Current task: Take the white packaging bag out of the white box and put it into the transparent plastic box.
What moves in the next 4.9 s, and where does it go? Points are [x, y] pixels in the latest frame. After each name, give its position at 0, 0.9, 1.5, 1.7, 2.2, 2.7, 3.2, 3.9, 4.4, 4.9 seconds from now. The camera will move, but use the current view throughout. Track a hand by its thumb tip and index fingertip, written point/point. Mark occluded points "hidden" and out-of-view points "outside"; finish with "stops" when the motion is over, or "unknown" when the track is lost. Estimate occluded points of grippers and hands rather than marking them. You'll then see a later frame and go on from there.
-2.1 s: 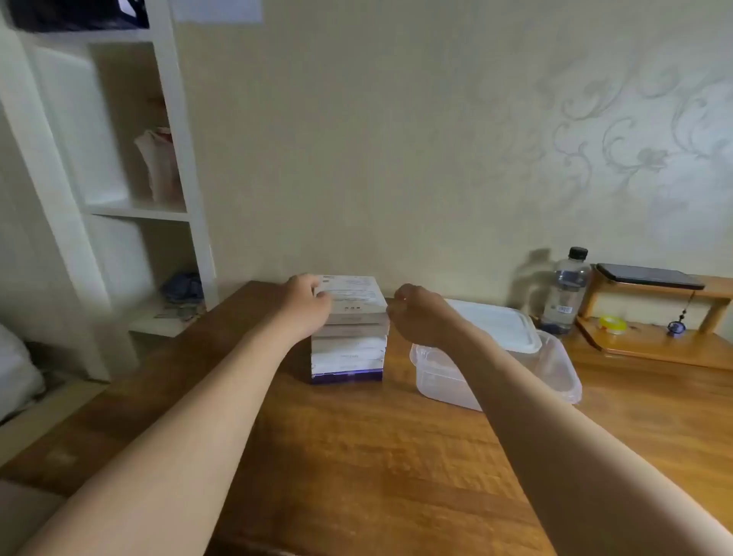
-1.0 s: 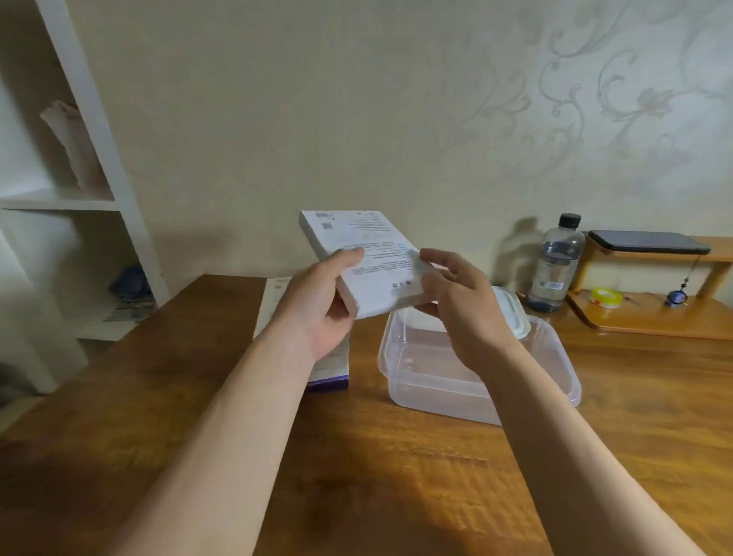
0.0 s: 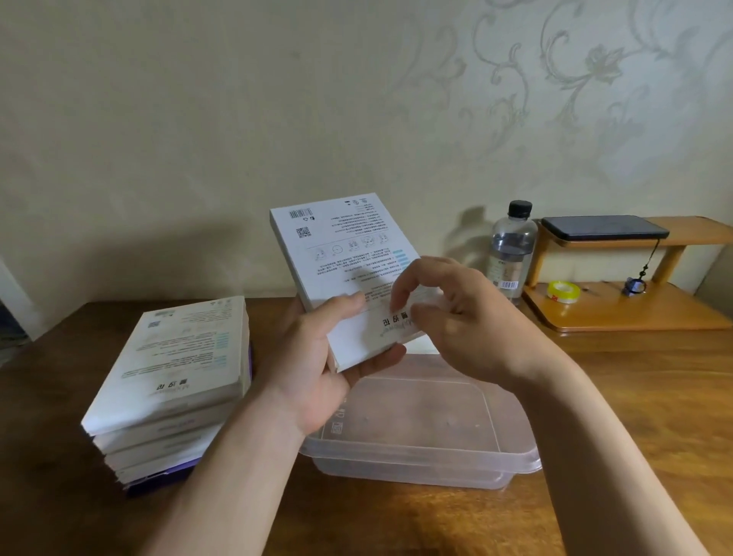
white printed carton: [348, 276] [346, 278] [344, 280] [343, 281] [323, 273] [298, 246] [323, 230] [302, 240] [293, 255] [279, 251]
left hand: [370, 302]/[370, 262] [369, 299]/[364, 258] [365, 295]/[364, 259] [365, 294]/[364, 259] [348, 288]/[347, 253] [332, 279]/[314, 236] [354, 293]/[337, 236] [339, 281]/[315, 238] [318, 277]/[303, 238] [305, 272]/[290, 238]
right hand: [420, 310]/[390, 305] [408, 307]/[384, 289] [385, 295]/[380, 299] [389, 294]/[382, 299] [385, 292]/[382, 300] [388, 269]/[393, 275] [367, 297]/[371, 328] [368, 293]/[380, 295] [371, 299]/[377, 298] [367, 307]/[371, 308]

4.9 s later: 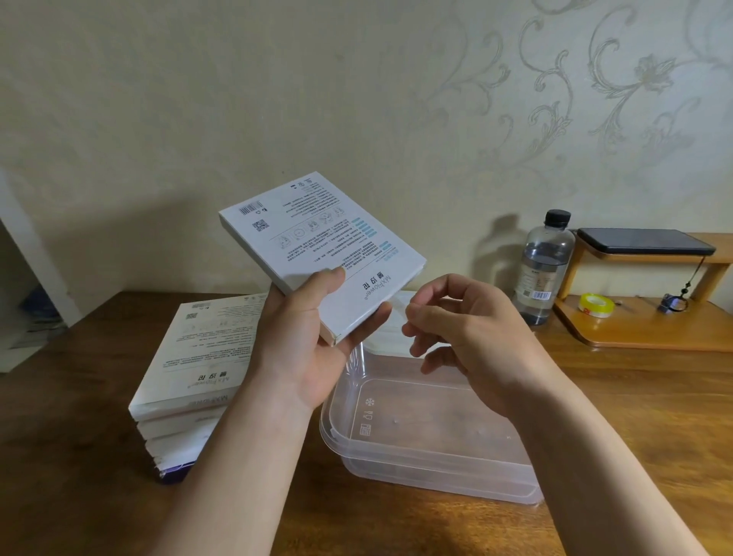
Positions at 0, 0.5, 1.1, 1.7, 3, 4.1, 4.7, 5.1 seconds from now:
white printed carton: [323, 251] [352, 244] [358, 249] [364, 251] [407, 302] [346, 284] [324, 274] [350, 274]
left hand: [348, 272]/[333, 238] [373, 276]/[363, 232] [378, 278]/[367, 235] [384, 284]/[373, 241] [379, 282]/[379, 283] [369, 299]/[371, 271] [339, 268]/[346, 255] [380, 289]/[374, 256]
right hand: [408, 311]/[413, 312] [431, 294]/[427, 277] [440, 291]/[429, 275] [442, 301]/[433, 285] [453, 280]/[457, 267] [401, 312]/[398, 315] [388, 323]/[394, 324] [427, 291]/[418, 312]

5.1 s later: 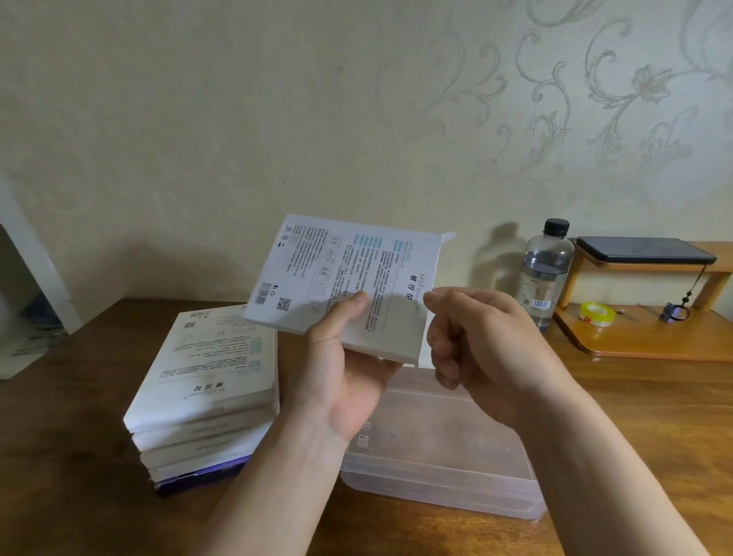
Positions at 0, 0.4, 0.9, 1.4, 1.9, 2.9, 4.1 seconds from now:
white printed carton: [347, 284] [363, 283] [368, 289] [353, 293] [353, 290] [324, 290] [314, 298]
white sachet with teal label: hidden hidden hidden hidden [436, 301] [466, 279] [416, 433]
left hand: [376, 300]/[370, 266] [404, 310]/[391, 265] [432, 322]/[416, 294] [416, 327]/[401, 282] [408, 313]/[394, 273] [371, 293]/[363, 271] [368, 315]/[352, 291]
right hand: [423, 302]/[414, 323] [434, 315]/[428, 329] [424, 306]/[443, 322] [427, 301]/[431, 317] [437, 295]/[462, 306] [517, 257]/[497, 239] [430, 423]/[420, 383]

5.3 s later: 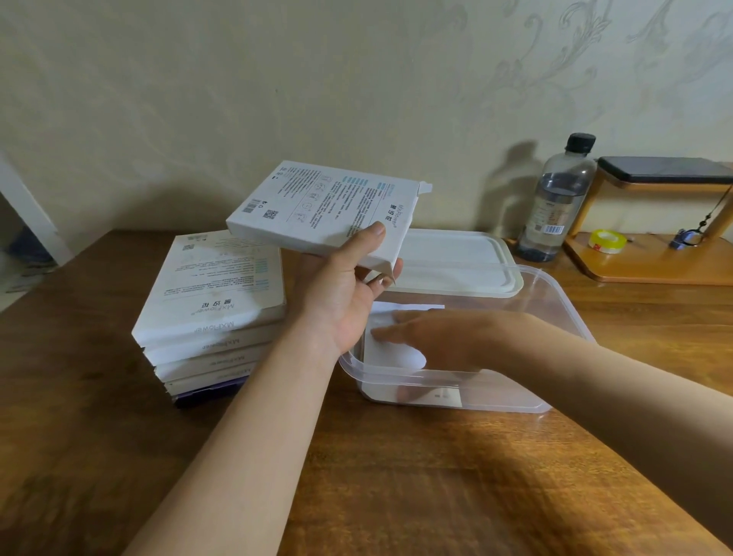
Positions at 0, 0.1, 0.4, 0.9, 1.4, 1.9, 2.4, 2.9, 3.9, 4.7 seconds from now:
white printed carton: [326, 212] [327, 212] [328, 211] [327, 213] [332, 210] [333, 208] [342, 209] [366, 209] [337, 215] [347, 217]
white sachet with teal label: hidden hidden hidden hidden hidden hidden hidden hidden [439, 231] [535, 236]
left hand: [387, 231]/[370, 205] [389, 230]/[371, 205] [390, 233]/[370, 206] [389, 233]/[371, 206] [393, 236]/[373, 207] [393, 235]/[375, 206] [400, 233]/[383, 199] [421, 231]/[411, 208] [394, 236]/[382, 212] [406, 242]/[390, 215]
right hand: [405, 378]/[369, 326] [404, 380]/[368, 326] [399, 374]/[365, 329] [394, 383]/[372, 322] [395, 387]/[371, 323] [393, 386]/[371, 323] [419, 230]/[411, 235] [437, 211]/[445, 226] [492, 212]/[487, 159] [550, 185]/[564, 171]

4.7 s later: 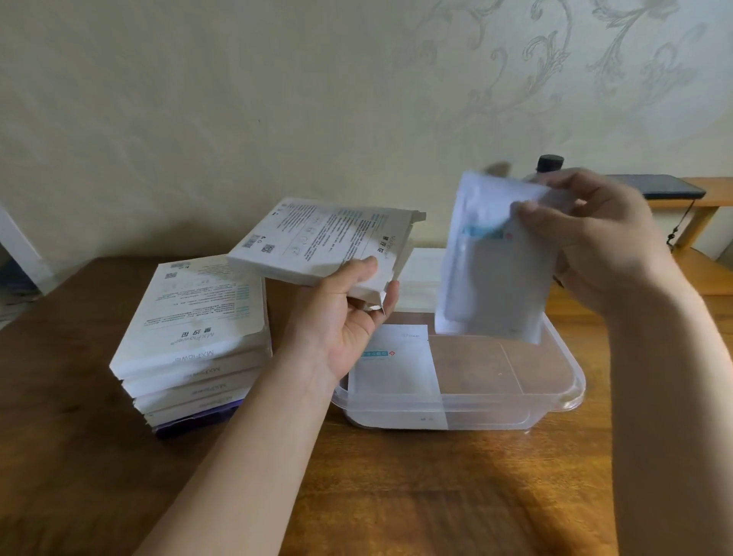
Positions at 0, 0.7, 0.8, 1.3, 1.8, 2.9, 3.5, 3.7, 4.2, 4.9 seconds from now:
white printed carton: [324, 243] [330, 249] [330, 250] [331, 249] [329, 249] [331, 247] [336, 248] [342, 249] [353, 249] [352, 253]
white sachet with teal label: [502, 257] [480, 366] [484, 381] [478, 398] [482, 395] [473, 391] [478, 381] stops
left hand: [382, 265]/[366, 239] [386, 274]/[369, 246] [386, 273]/[372, 246] [392, 277]/[374, 251] [394, 277]/[377, 252] [395, 278]/[379, 252] [396, 274]/[379, 248] [395, 269]/[383, 241] [386, 257]/[388, 236] [387, 263]/[377, 242]
right hand: [515, 208]/[526, 195] [485, 311]/[487, 306] [494, 304]/[497, 294] [466, 396]/[440, 348] [479, 420]/[458, 360] [451, 396]/[440, 341] [438, 375]/[445, 337] [422, 262]/[421, 268] [418, 279]/[383, 267] [456, 238]/[465, 232]

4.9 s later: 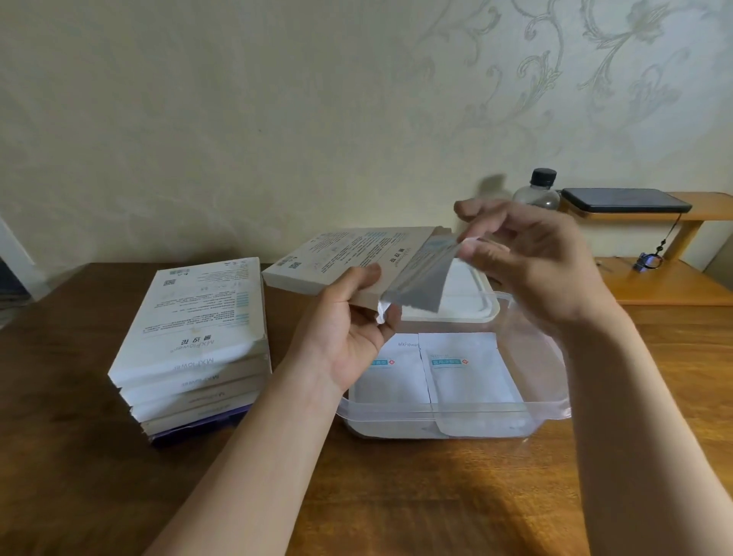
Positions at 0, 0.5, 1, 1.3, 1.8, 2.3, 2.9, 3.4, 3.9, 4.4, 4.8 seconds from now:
white printed carton: [353, 263] [340, 254] [340, 255] [339, 257] [339, 254] [340, 256] [339, 254] [341, 254] [365, 234] [350, 243] [341, 237]
white sachet with teal label: [424, 275] [495, 260] [412, 362] [412, 380] [409, 383] [395, 384] [393, 384] [399, 385] stops
white sachet with teal label: hidden hidden hidden hidden hidden hidden hidden hidden hidden [475, 286] [480, 302]
left hand: [388, 272]/[377, 251] [383, 268]/[373, 247] [382, 268]/[368, 247] [380, 269]/[368, 248] [384, 269]/[371, 249] [385, 270]/[374, 251] [384, 269]/[372, 250] [387, 272]/[375, 249] [425, 298]/[412, 258] [403, 282]/[392, 250] [403, 290]/[390, 257]
right hand: [456, 249]/[464, 243] [540, 205]/[545, 206] [423, 312]/[424, 304] [429, 368]/[414, 335] [414, 413]/[385, 343] [387, 423]/[357, 350] [382, 416]/[353, 352] [390, 348]/[391, 323] [440, 293]/[416, 290] [509, 243]/[473, 215] [507, 219]/[488, 256]

